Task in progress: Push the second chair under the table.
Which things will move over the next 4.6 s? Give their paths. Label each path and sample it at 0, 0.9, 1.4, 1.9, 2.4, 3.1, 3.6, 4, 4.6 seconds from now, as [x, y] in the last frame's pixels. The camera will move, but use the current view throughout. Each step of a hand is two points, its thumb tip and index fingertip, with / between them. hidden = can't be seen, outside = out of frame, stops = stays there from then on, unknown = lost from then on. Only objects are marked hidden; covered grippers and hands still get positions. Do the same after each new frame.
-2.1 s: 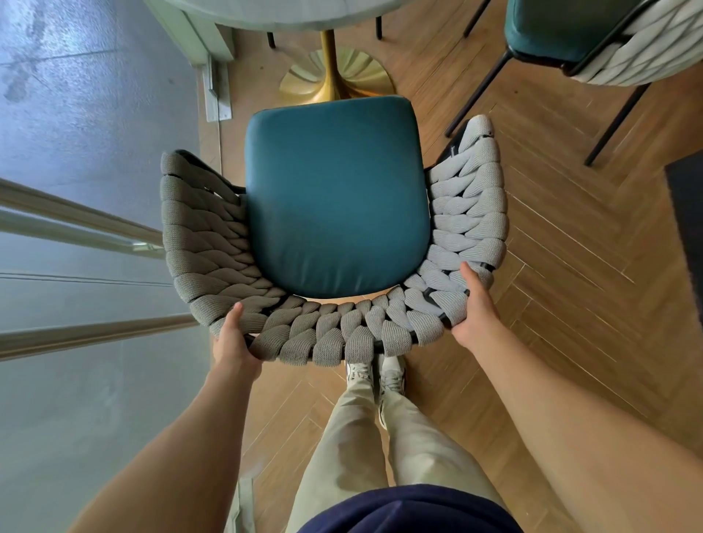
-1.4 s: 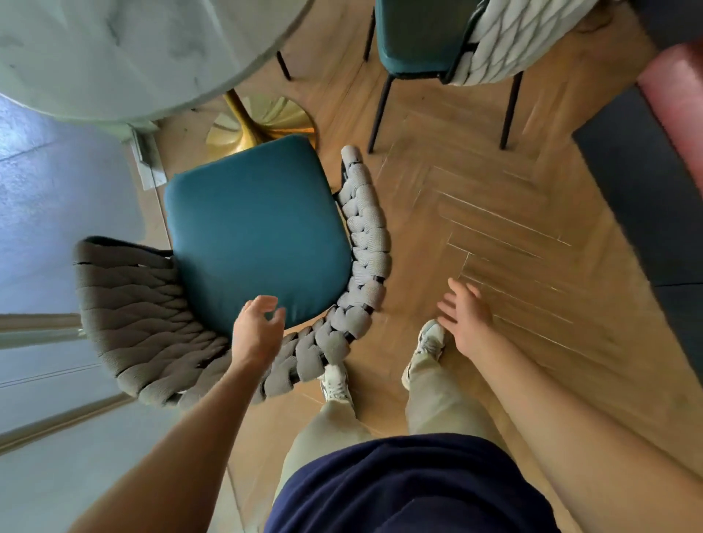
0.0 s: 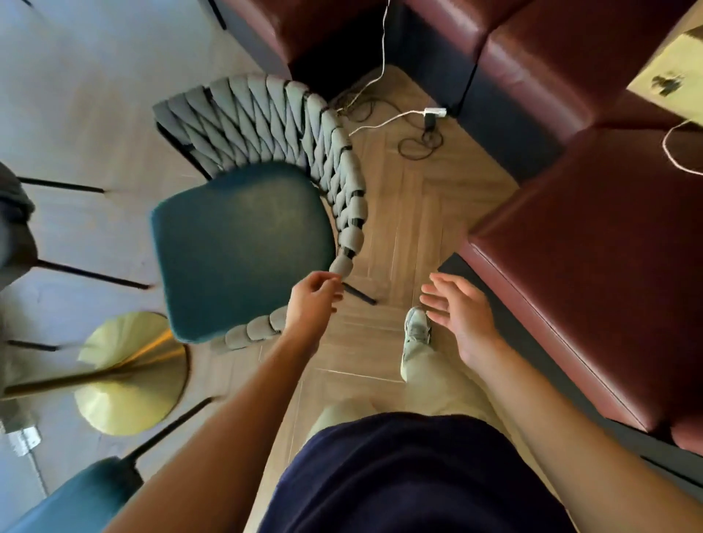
teal chair with woven back: [258, 231] [258, 231] [258, 231] [263, 239] [258, 235] [201, 249] [171, 250] outside outside
left hand: [334, 282]/[343, 278] [295, 150]/[299, 143] [341, 224]/[341, 216] [326, 229]/[338, 229] [330, 242]/[359, 257] [254, 259]/[285, 266] [227, 259]/[258, 264] [222, 231]/[258, 236] [109, 154]/[126, 158]
right hand: [435, 280]/[426, 277] [328, 102]/[331, 102] [304, 99]/[309, 103] [284, 111]/[299, 128] [285, 120]/[296, 124] [210, 141]/[223, 142] [168, 144]/[185, 146] [151, 123]/[168, 127] [129, 67]/[139, 73]

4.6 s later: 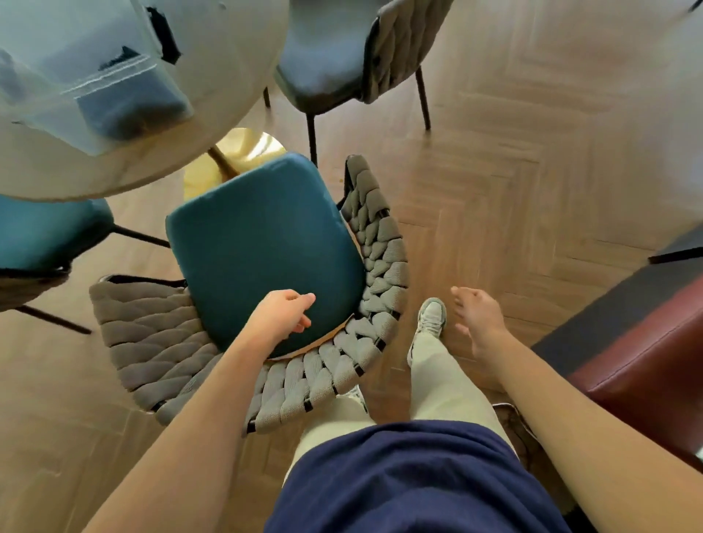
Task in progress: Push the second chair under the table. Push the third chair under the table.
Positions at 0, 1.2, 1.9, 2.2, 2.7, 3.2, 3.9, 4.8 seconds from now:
grey chair with woven back: [346, 49] [346, 49] [346, 49] [346, 49] [345, 50] [342, 54] [329, 60] [323, 57]
left hand: [310, 291]/[312, 304] outside outside outside outside outside outside outside
right hand: [453, 289]/[453, 291] outside outside outside outside outside outside outside

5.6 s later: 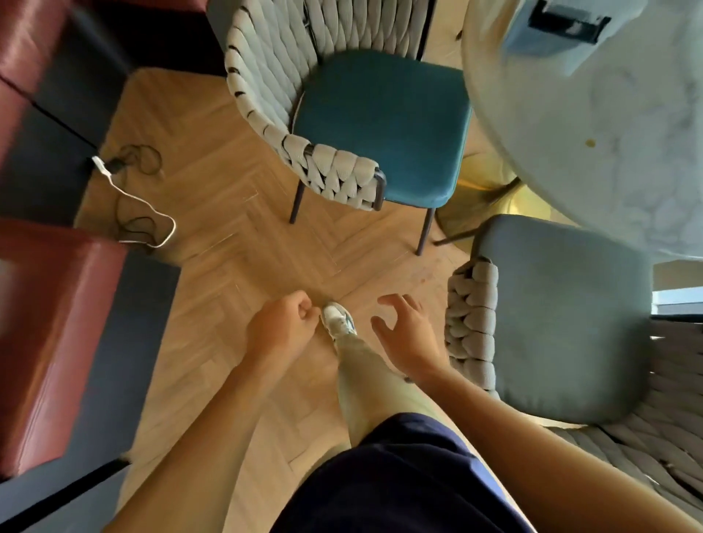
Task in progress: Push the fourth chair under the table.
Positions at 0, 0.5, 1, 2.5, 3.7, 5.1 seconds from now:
teal chair with woven back: [362, 121] [362, 121] [362, 121] [362, 121] [356, 103] [358, 77]
left hand: [315, 305]/[311, 312] [240, 135]/[230, 138] [198, 23]/[197, 27] outside outside outside
right hand: [374, 317]/[378, 298] [275, 115]/[286, 101] [236, 47]/[258, 49] [241, 90]/[234, 114] [269, 117]/[268, 137] [276, 91]/[277, 112]

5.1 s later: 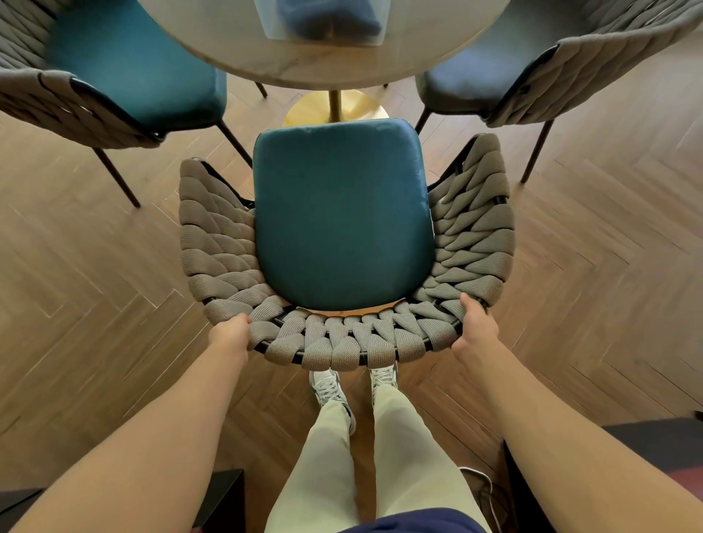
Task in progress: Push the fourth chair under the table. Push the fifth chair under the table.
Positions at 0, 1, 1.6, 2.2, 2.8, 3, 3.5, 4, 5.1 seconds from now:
teal chair with woven back: [345, 236] [357, 229] [349, 226] [343, 232] [344, 238] [345, 239] [364, 217] stops
left hand: [250, 319]/[243, 327] [264, 306]/[254, 313] [256, 305]/[249, 309] [245, 316]/[240, 323] [246, 320]/[241, 329] [247, 320]/[240, 330] [228, 323]/[217, 315] [55, 277]/[64, 270] outside
right hand: [455, 295]/[462, 295] [471, 295]/[481, 292] [457, 290]/[466, 288] [448, 300]/[458, 295] [448, 307]/[458, 303] [449, 305]/[459, 304] [391, 292]/[409, 262] [175, 255]/[191, 235] outside

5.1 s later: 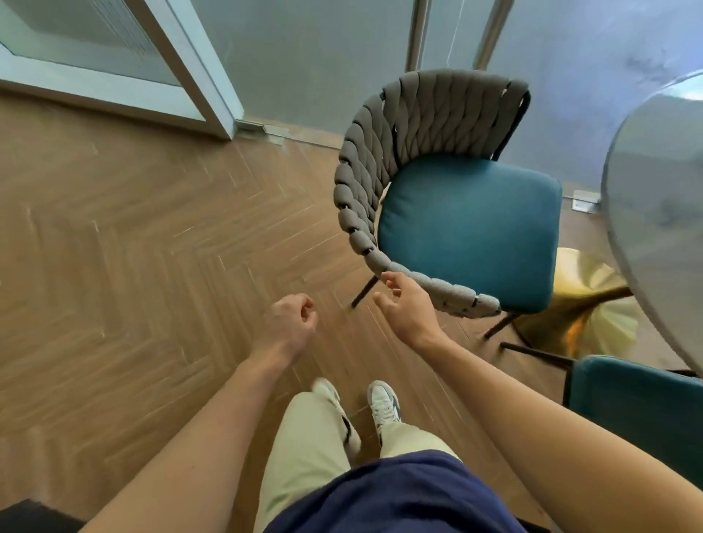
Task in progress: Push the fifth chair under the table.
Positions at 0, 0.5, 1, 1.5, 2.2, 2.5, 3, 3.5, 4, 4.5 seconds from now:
teal chair with woven back: [453, 220] [453, 220] [453, 220] [453, 220] [449, 217] [462, 219] [475, 223] [476, 223] [475, 226] [477, 230]
left hand: [312, 308]/[314, 307] [273, 171]/[280, 171] [329, 111]/[336, 111] [368, 109]/[365, 113] [409, 101]/[402, 102] [425, 103]/[417, 105] [440, 106]/[430, 109] stops
right hand: [374, 291]/[383, 273] [329, 200]/[346, 195] [333, 167]/[356, 173] [364, 185]/[376, 197] [376, 219]/[371, 233] [395, 220]/[389, 236] [412, 226]/[406, 243] [413, 228]/[406, 246] [409, 228]/[404, 247] [411, 245]/[403, 258]

